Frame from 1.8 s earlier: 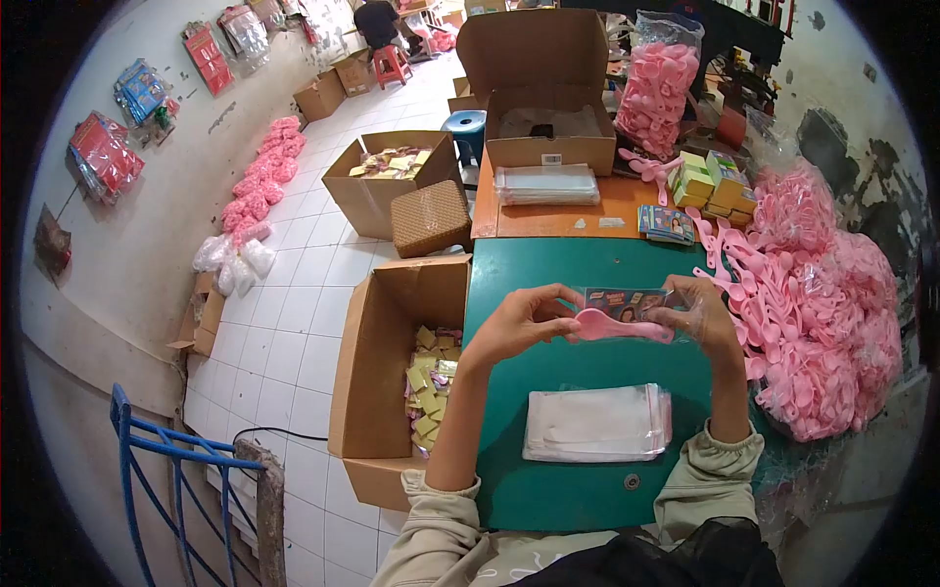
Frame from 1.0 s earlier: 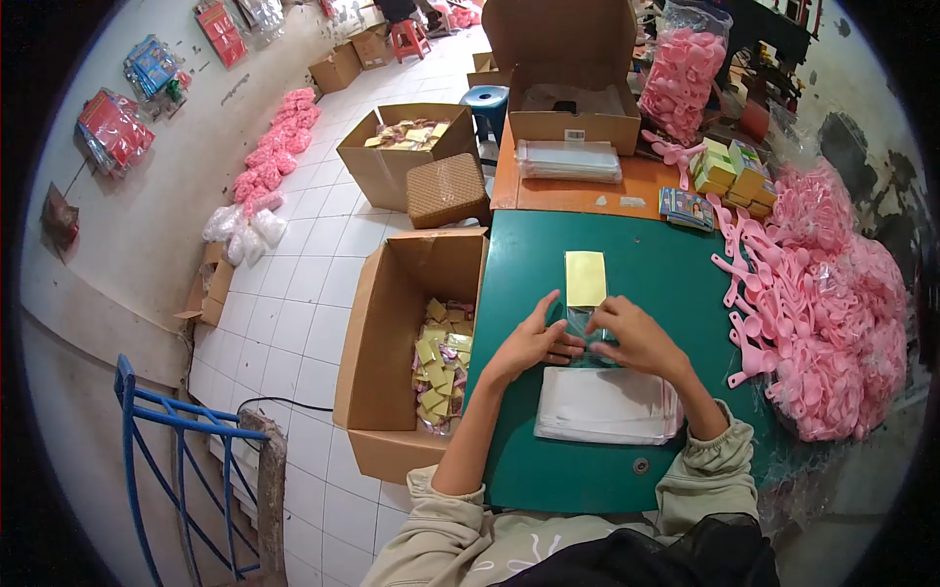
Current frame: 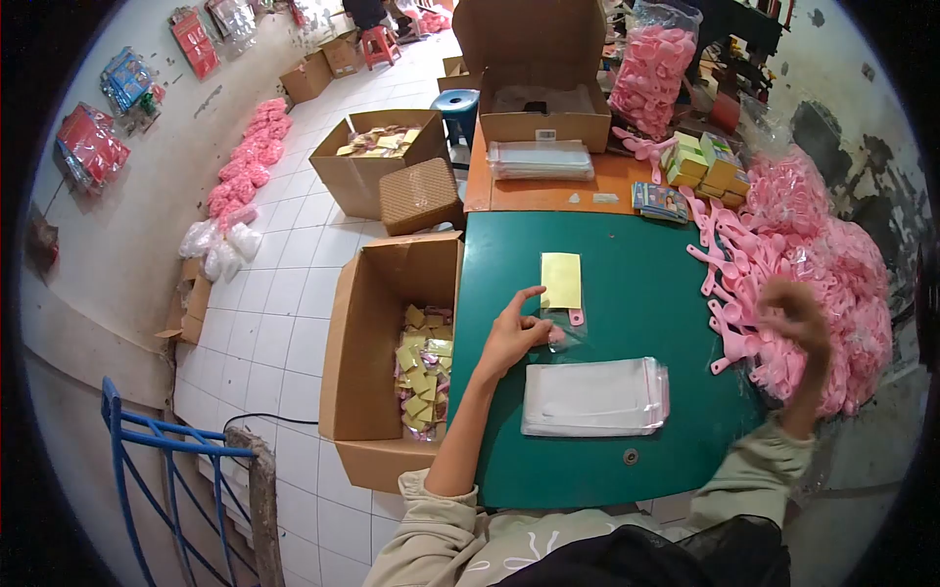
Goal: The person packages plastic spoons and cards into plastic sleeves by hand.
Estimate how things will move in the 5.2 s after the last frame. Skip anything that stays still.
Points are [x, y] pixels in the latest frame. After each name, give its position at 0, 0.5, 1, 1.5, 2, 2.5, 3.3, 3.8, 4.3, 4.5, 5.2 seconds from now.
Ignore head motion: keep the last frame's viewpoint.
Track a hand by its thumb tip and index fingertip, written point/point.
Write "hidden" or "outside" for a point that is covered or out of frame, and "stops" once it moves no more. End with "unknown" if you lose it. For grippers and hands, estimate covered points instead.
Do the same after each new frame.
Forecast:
clear packet with pink spoon and card: [561, 289] [562, 287] [566, 283] [564, 283] [565, 284] [415, 285] hidden hidden hidden hidden hidden
pink plastic spoon: [708, 258] [708, 258] [708, 258] [708, 258] [708, 258] [703, 255] [682, 275] [672, 297] [665, 289] [655, 281] [654, 279]
clear plastic sleeve: hidden hidden hidden hidden hidden [583, 399] [590, 398] [589, 385] [596, 340] [589, 334] [587, 327]
left hand: [549, 323]/[543, 294] [550, 323]/[563, 318] [557, 320]/[554, 316] [557, 318]/[550, 318] [556, 315]/[551, 298] [412, 306]/[393, 287] [618, 369]/[616, 349] [611, 364]/[614, 352] [607, 314]/[604, 301] [605, 304]/[601, 287] [603, 298]/[597, 277]
right hand: [761, 323]/[764, 305] [648, 327]/[647, 295] [594, 317]/[597, 308] [593, 303]/[596, 301] [590, 307]/[585, 290] [703, 269]/[705, 248] [693, 258]/[695, 240] [687, 282]/[690, 270] [692, 274]/[696, 260] [685, 267]/[691, 254] [682, 269]/[687, 251]

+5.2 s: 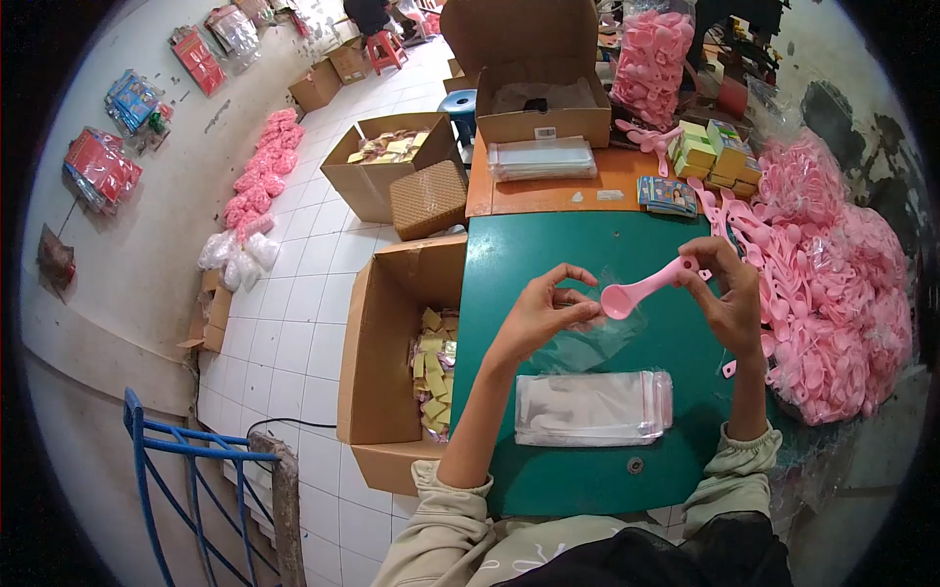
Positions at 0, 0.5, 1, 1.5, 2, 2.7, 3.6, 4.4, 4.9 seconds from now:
pink plastic spoon: [646, 286] [643, 286] [623, 306] [558, 325] [512, 305] [556, 336] [580, 327] [566, 294] hidden
clear plastic sleeve: [590, 332] [589, 330] [611, 313] [606, 286] [575, 269] [603, 310] [615, 296] [563, 290] [565, 280]
picture card with yellow back: hidden hidden hidden hidden [686, 196] [627, 290] [607, 290] [558, 260] [559, 261]
left hand: [598, 305]/[594, 282] [597, 305]/[593, 279] [605, 299]/[615, 292] [573, 272]/[593, 282] [533, 261]/[553, 270] [577, 287]/[587, 294] [560, 311]/[554, 265] [544, 326]/[528, 307] [552, 334]/[540, 292]
right hand: [681, 272]/[685, 253] [679, 272]/[685, 251] [658, 285]/[670, 262] [675, 208]/[633, 213] [703, 202]/[707, 189] [666, 288]/[659, 274] [642, 303]/[655, 297] [581, 340]/[573, 314] [565, 339]/[566, 321]

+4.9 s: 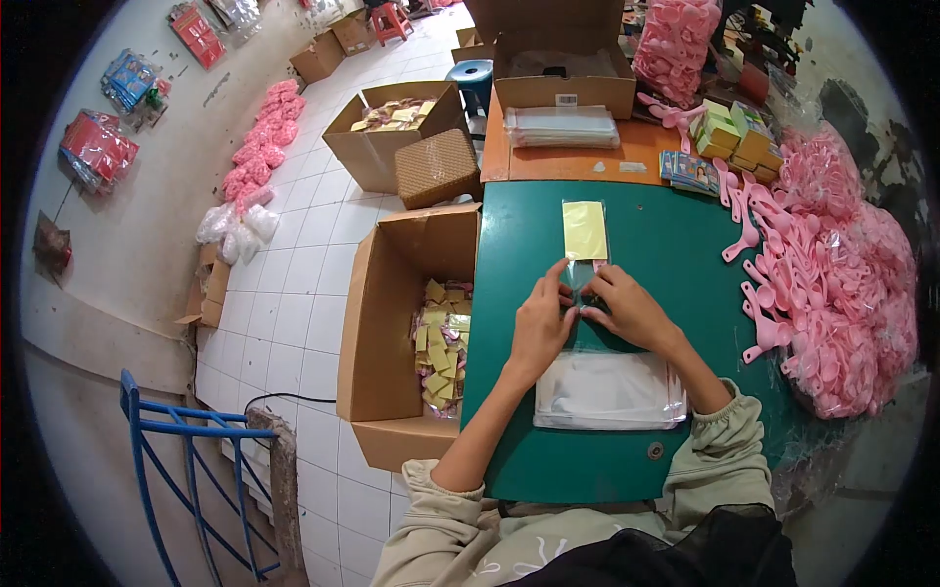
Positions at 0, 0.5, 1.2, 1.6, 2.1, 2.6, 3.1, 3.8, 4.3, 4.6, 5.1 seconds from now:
clear plastic sleeve: [585, 252] [582, 260] [582, 263] [578, 273] [583, 279] [584, 275] [580, 266] [578, 267] hidden hidden hidden
picture card with yellow back: [585, 230] [582, 239] [580, 245] [577, 256] [578, 259] [579, 258] [579, 258] [576, 261] hidden hidden hidden
pink plastic spoon: [742, 242] [742, 242] [742, 242] [742, 242] [742, 242] [742, 242] [742, 242] [742, 242] [725, 254] [730, 245] [693, 269]
clear plastic sleeve: hidden hidden hidden hidden hidden hidden hidden hidden [616, 387] [620, 385] [636, 338]
left hand: [575, 308]/[565, 263] [559, 287]/[561, 273] [550, 287]/[559, 279] [565, 295]/[562, 266] [576, 307]/[588, 296] [573, 306]/[579, 292] [578, 308]/[570, 306] [571, 302]/[563, 272] [554, 310]/[547, 290] [644, 362]/[642, 345] [631, 319]/[624, 313]
right hand: [588, 314]/[590, 295] [587, 312]/[589, 299] [580, 325]/[585, 314] [599, 341]/[603, 327] [793, 244]/[801, 217] [614, 310]/[617, 296] [614, 284]/[615, 283] [613, 287]/[604, 270] [730, 259]/[721, 245] [727, 241]/[722, 236] [715, 252]/[705, 252]

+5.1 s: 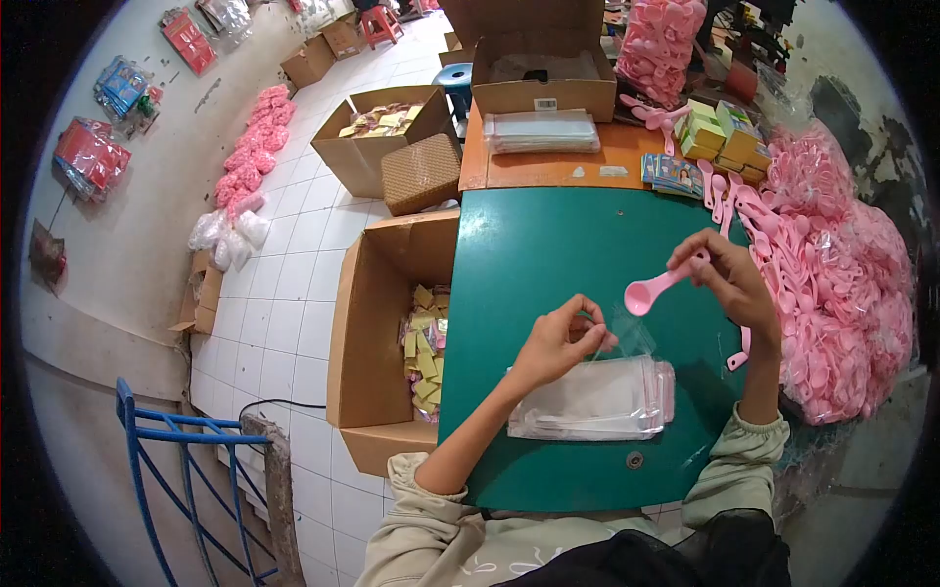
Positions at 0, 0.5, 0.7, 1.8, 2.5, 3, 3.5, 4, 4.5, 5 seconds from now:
pink plastic spoon: [665, 280] [642, 298] [641, 294] [561, 325] [534, 319] [523, 328] [540, 354] [551, 319] [563, 281] hidden
clear plastic sleeve: [609, 349] [598, 338] [595, 334] [572, 294] [562, 281] [550, 299] [565, 330] [573, 299] [576, 268] [528, 293]
picture card with yellow back: hidden hidden hidden [676, 175] [617, 256] [619, 261] [583, 307] [570, 281] [572, 249] [527, 270]
left hand: [605, 330]/[598, 323] [591, 314]/[589, 300] [588, 308]/[590, 298] [540, 280]/[563, 285] [556, 251]/[568, 259] [548, 256]/[564, 269] [585, 292]/[587, 265] [531, 311]/[537, 243] [529, 265]/[504, 212] [520, 318]/[510, 279]
right hand: [691, 262]/[681, 260] [674, 275]/[660, 274] [676, 271]/[662, 266] [689, 163]/[697, 167] [651, 250]/[653, 230] [656, 253]/[656, 239] [610, 314]/[616, 303] [619, 288]/[632, 282] [605, 264]/[610, 253] [550, 344]/[547, 327]

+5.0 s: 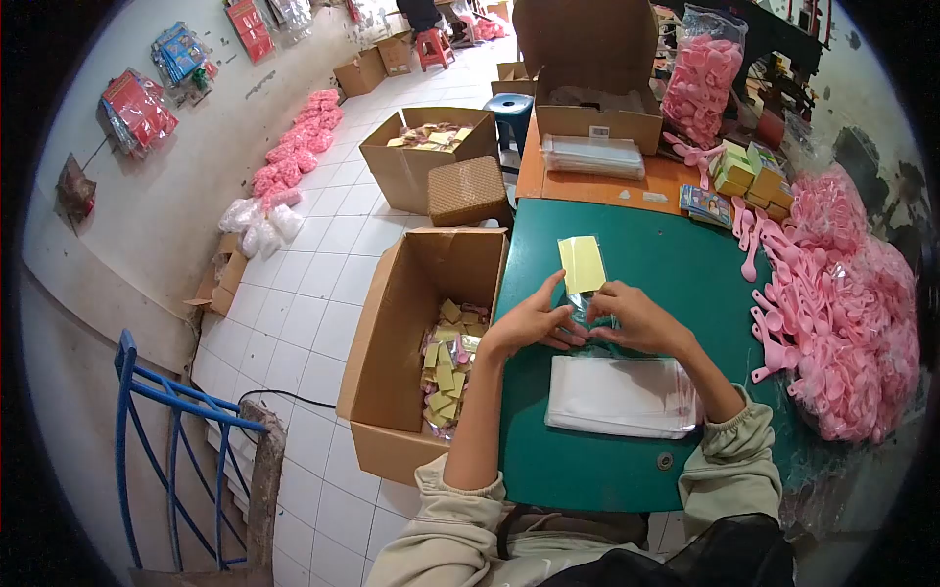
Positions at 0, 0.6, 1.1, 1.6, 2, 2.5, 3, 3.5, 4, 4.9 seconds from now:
pink plastic spoon: hidden hidden [596, 299] [610, 287] [617, 291] [619, 300] [585, 297] hidden hidden hidden
pink plastic spoon: [752, 251] [752, 251] [752, 251] [752, 251] [752, 251] [752, 251] [752, 251] [757, 237] [766, 232] [676, 326]
clear plastic sleeve: hidden hidden hidden hidden hidden hidden hidden [624, 392] [626, 387] [632, 374]
left hand: [572, 307]/[563, 274] [579, 301]/[567, 273] [574, 308]/[580, 291] [581, 297]/[590, 297] [594, 312]/[590, 302] [591, 304]/[582, 297] [558, 295]/[554, 269] [617, 327]/[609, 306] [645, 359]/[642, 351] [640, 338]/[636, 339]
right hand: [597, 335]/[595, 319] [590, 331]/[591, 321] [812, 262]/[812, 254] [628, 316]/[631, 285] [627, 298]/[630, 295] [625, 288]/[627, 288] [650, 270]/[650, 264] [748, 266]/[757, 256] [758, 244]/[766, 236] [670, 313]/[669, 300]

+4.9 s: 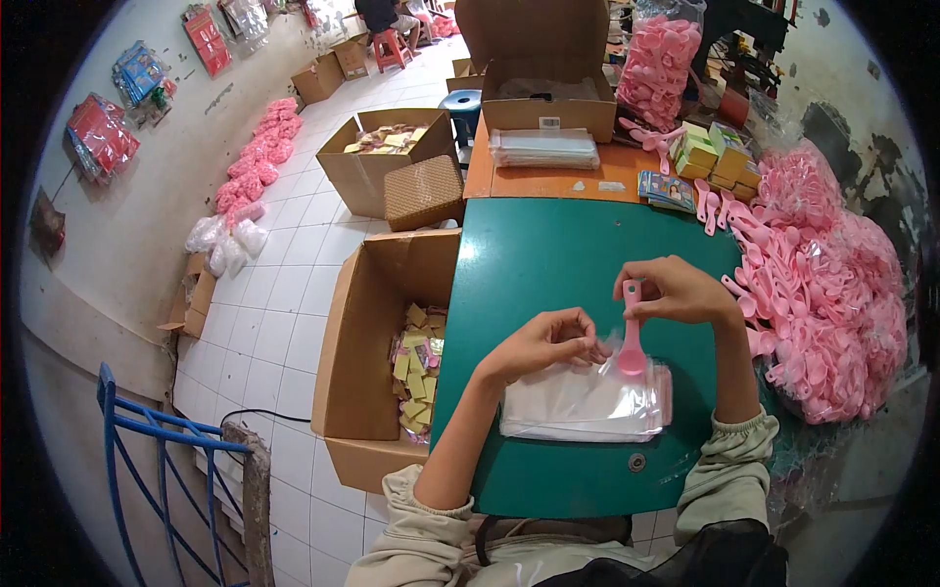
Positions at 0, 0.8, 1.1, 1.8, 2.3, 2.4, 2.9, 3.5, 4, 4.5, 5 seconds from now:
pink plastic spoon: [632, 329] [616, 268] [613, 296] [598, 300] [597, 256] [596, 263] [581, 286] [527, 286] [511, 302] [515, 319] [535, 332]
clear plastic sleeve: [587, 382] [589, 323] [576, 336] [564, 324] [567, 314] [566, 315] [569, 301] [549, 250] [542, 257] [540, 290] [566, 306]
clear plastic sleeve: hidden [590, 334] [577, 341] [564, 332] [567, 321] stops
picture card with yellow back: hidden hidden hidden hidden hidden hidden hidden [674, 192] [692, 195] [611, 255] [604, 288]
left hand: [595, 341]/[592, 342] [579, 316]/[580, 297] [580, 328]/[579, 288] [565, 319]/[553, 268] [569, 310]/[563, 282] [567, 310]/[563, 283] [559, 292]/[572, 294] [530, 223]/[553, 236] [532, 235]/[552, 247] [556, 254]/[570, 267] [577, 275]/[582, 282]
right hand: [627, 313]/[626, 298] [640, 230]/[647, 224] [624, 265]/[631, 252] [610, 272]/[619, 259] [633, 224]/[644, 212] [627, 228]/[638, 218] [602, 253]/[617, 240] [690, 183]/[696, 187] [712, 183]/[716, 182] [650, 239]/[646, 227] [620, 284]/[628, 273]

